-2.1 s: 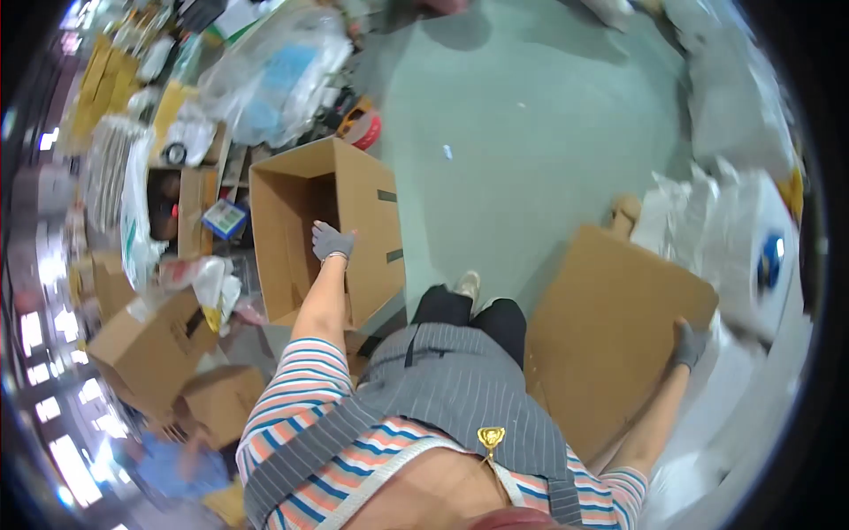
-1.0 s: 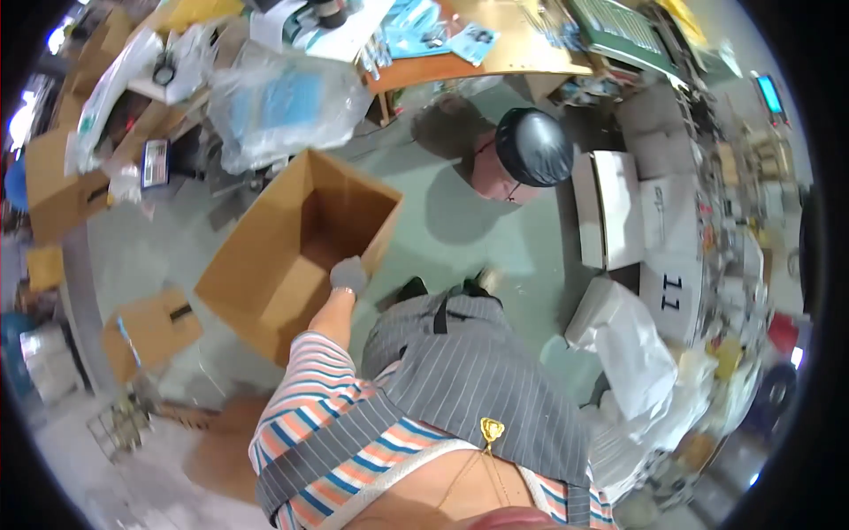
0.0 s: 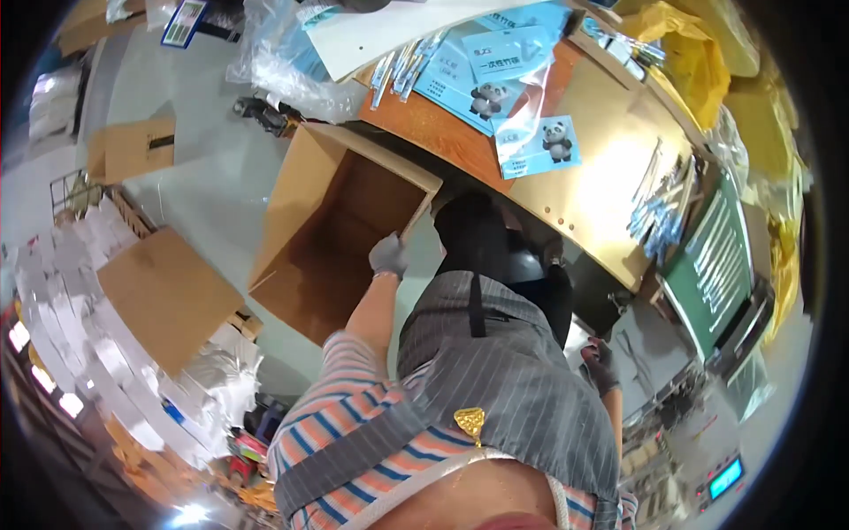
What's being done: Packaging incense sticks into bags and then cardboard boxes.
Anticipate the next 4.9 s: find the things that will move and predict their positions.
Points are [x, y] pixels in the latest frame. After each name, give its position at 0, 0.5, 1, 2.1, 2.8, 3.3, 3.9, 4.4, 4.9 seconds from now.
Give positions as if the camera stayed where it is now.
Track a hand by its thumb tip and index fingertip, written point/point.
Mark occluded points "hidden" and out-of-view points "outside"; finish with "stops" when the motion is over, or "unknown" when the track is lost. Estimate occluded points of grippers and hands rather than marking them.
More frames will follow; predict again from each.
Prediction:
open cardboard box with black tape: [342, 228] [315, 231] [334, 228] stops
bundle of wrapped sticks: [659, 205] [659, 205] [647, 199] [617, 182] [637, 191] [556, 277] [542, 285] [525, 257] [524, 255]
blue panda-print bag: [537, 146] [537, 146] [537, 146] [537, 146] [537, 146] [537, 146] [504, 194] [544, 216] [518, 247]
left hand: [404, 239]/[399, 244] [336, 205]/[329, 202] [485, 180]/[483, 158] [642, 150]/[615, 143] [620, 215]/[645, 163] [568, 275]/[578, 261] [483, 189]/[483, 180] [541, 222]/[555, 218] [512, 285]/[523, 281]
right hand: [583, 351]/[589, 340] [551, 254]/[559, 232] [665, 203]/[686, 204] [659, 179]/[653, 194] [629, 215]/[661, 181] [587, 249]/[572, 229] [579, 246]/[570, 244] [550, 205]/[539, 189] [527, 281]/[523, 272]

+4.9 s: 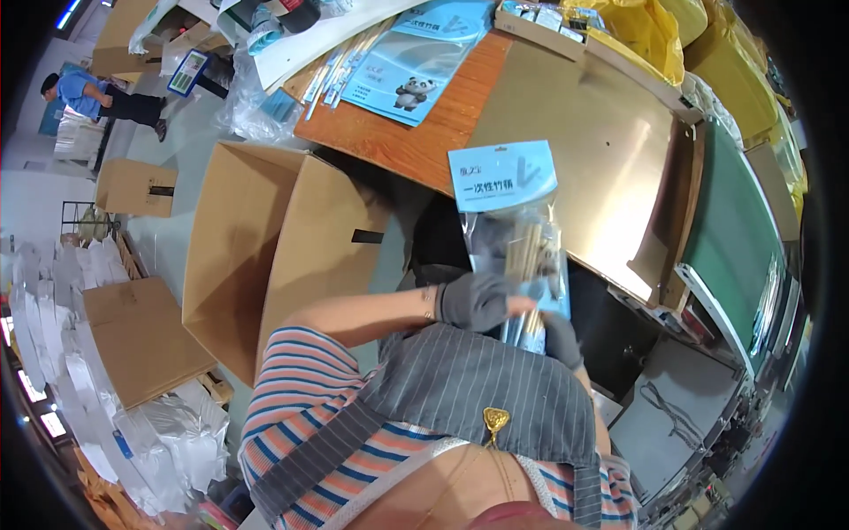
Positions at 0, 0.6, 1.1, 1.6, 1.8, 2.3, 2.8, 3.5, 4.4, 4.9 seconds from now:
bundle of wrapped sticks: [528, 278] [522, 154] [312, 210] [215, 248] [276, 239] hidden hidden [292, 228] stops
blue panda-print bag: [511, 238] [563, 146] [412, 222] [234, 261] [285, 245] hidden hidden [294, 224] stops
left hand: [515, 306]/[529, 293] [592, 54]/[603, 11] [341, 170]/[427, 216] [231, 259]/[244, 249] [279, 242]/[284, 241] [245, 137]/[257, 133] [537, 147]/[526, 120] [529, 211]/[526, 177] [520, 228]/[524, 195] [518, 228]/[524, 193]
right hand: [537, 309]/[531, 302] [684, 128]/[687, 117] [341, 127]/[327, 119] [368, 128]/[362, 110] [495, 158]/[494, 148] [487, 241]/[490, 231] [583, 285]/[601, 276] [550, 234]/[568, 210] [556, 210]/[567, 193] [544, 213]/[561, 195]

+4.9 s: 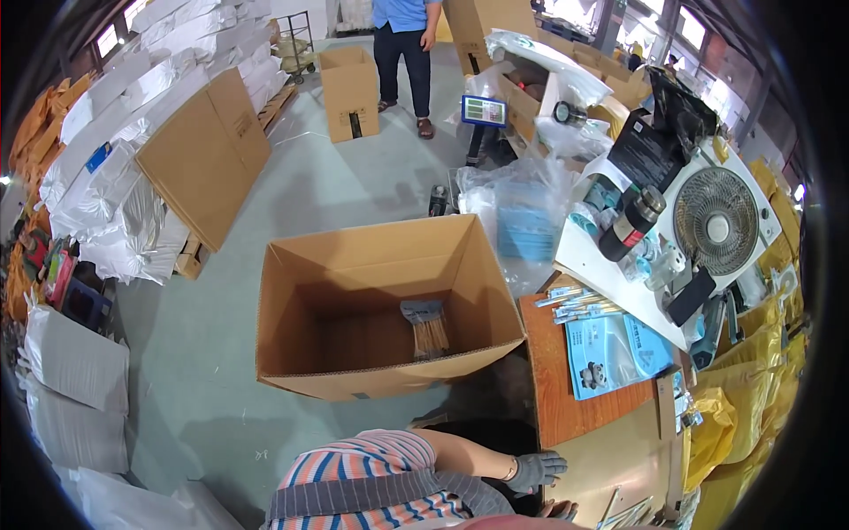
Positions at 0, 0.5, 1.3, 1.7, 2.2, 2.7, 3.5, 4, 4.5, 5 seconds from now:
bundle of wrapped sticks: [630, 514] [630, 514] [608, 529] [604, 498] [606, 494] [606, 494] [606, 494] [606, 494] [606, 494] [600, 503]
left hand: [526, 494]/[554, 481] [525, 496]/[549, 481] [566, 487]/[565, 482] [592, 494]/[603, 476] [593, 488]/[599, 467] [581, 480]/[588, 467] [593, 483]/[607, 464] [590, 485]/[610, 469] [591, 490]/[609, 472] [627, 487]/[615, 482]
right hand: [550, 502]/[571, 503] [546, 506]/[567, 505] [613, 507]/[629, 509] [616, 507]/[621, 508] outside outside unknown

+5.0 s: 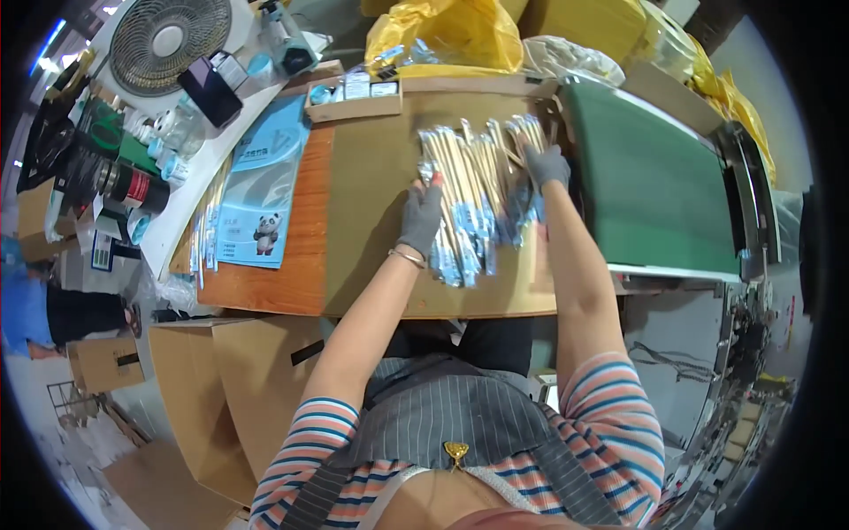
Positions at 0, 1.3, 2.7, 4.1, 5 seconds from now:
bundle of wrapped sticks: [464, 201] [426, 356] [432, 355] [382, 217] [245, 387]
blue panda-print bag: [259, 205] [259, 205] [308, 226] [375, 214] [240, 387]
left hand: [437, 178]/[435, 183] [368, 311]/[371, 287] [298, 254]/[286, 252] [274, 271]/[273, 269] [261, 415]/[258, 415]
right hand: [506, 145]/[540, 147] [390, 297]/[384, 305] [397, 300]/[385, 295] [391, 218]/[392, 217] [174, 384]/[183, 361]

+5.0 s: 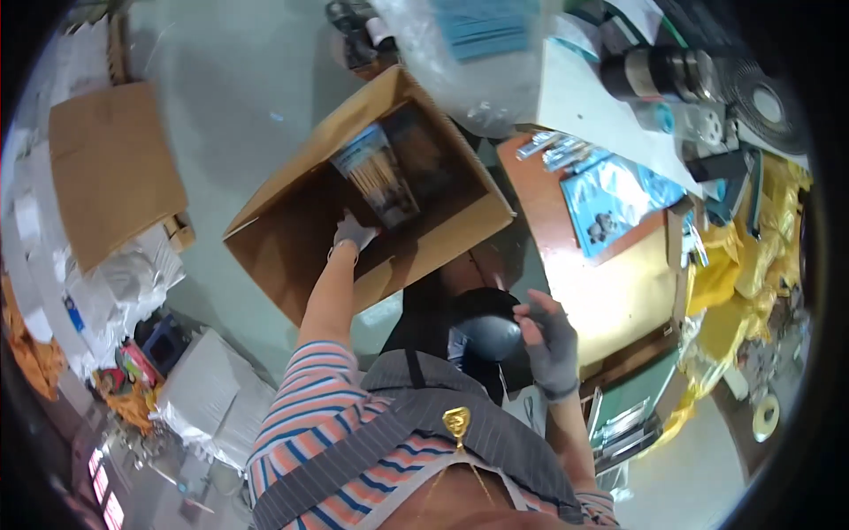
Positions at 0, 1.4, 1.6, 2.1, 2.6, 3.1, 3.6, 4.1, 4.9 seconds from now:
plain folding cardboard carton: [117, 170] [117, 170] [117, 170] [117, 170] [118, 133] [121, 128] [156, 39] [204, 30] [209, 55]
left hand: [373, 224]/[360, 212] [168, 328]/[161, 323] [125, 294]/[121, 290] [95, 208]/[81, 216] [95, 208]/[87, 208] [93, 202]/[89, 206] [114, 139]/[116, 142] [113, 79]/[118, 73] [118, 48]/[122, 46]
right hand: [530, 325]/[538, 296] [180, 331]/[178, 313] [146, 306]/[146, 290] [75, 168]/[81, 159] [82, 120]/[92, 104] [87, 105]/[93, 103] [127, 19]/[131, 21] [182, 7]/[190, 8] [163, 58]/[161, 65]

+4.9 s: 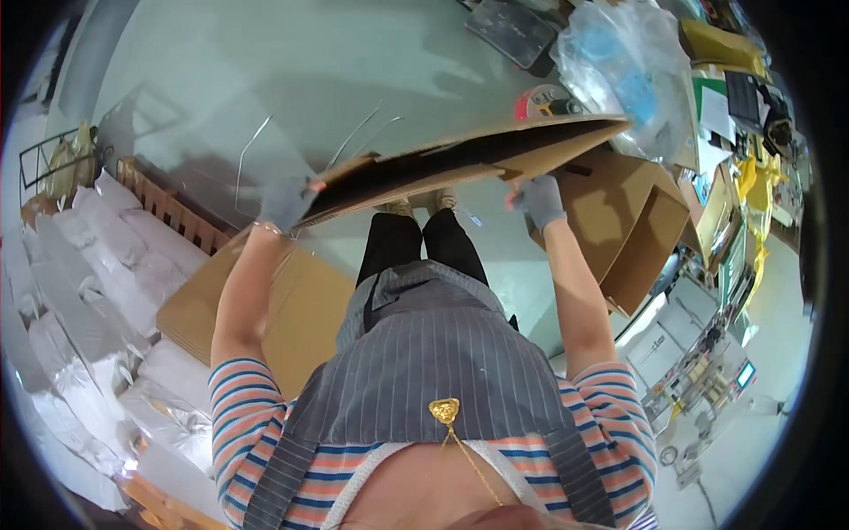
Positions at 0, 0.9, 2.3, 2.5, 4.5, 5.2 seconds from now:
plain folding cardboard carton: [458, 162] [403, 160] [431, 163] [443, 170] [481, 185] [480, 238]
blue tape dispenser: hidden hidden hidden hidden [435, 458] [551, 344]
left hand: [319, 187]/[308, 183] [382, 135]/[351, 118] [343, 137]/[319, 130] [350, 132]/[338, 126] [491, 106]/[478, 83] [501, 152]/[499, 134]
right hand: [517, 184]/[514, 191] [496, 189]/[531, 170] [451, 182]/[474, 156] [553, 181]/[563, 189] [439, 445]/[442, 447] [551, 327]/[546, 331]

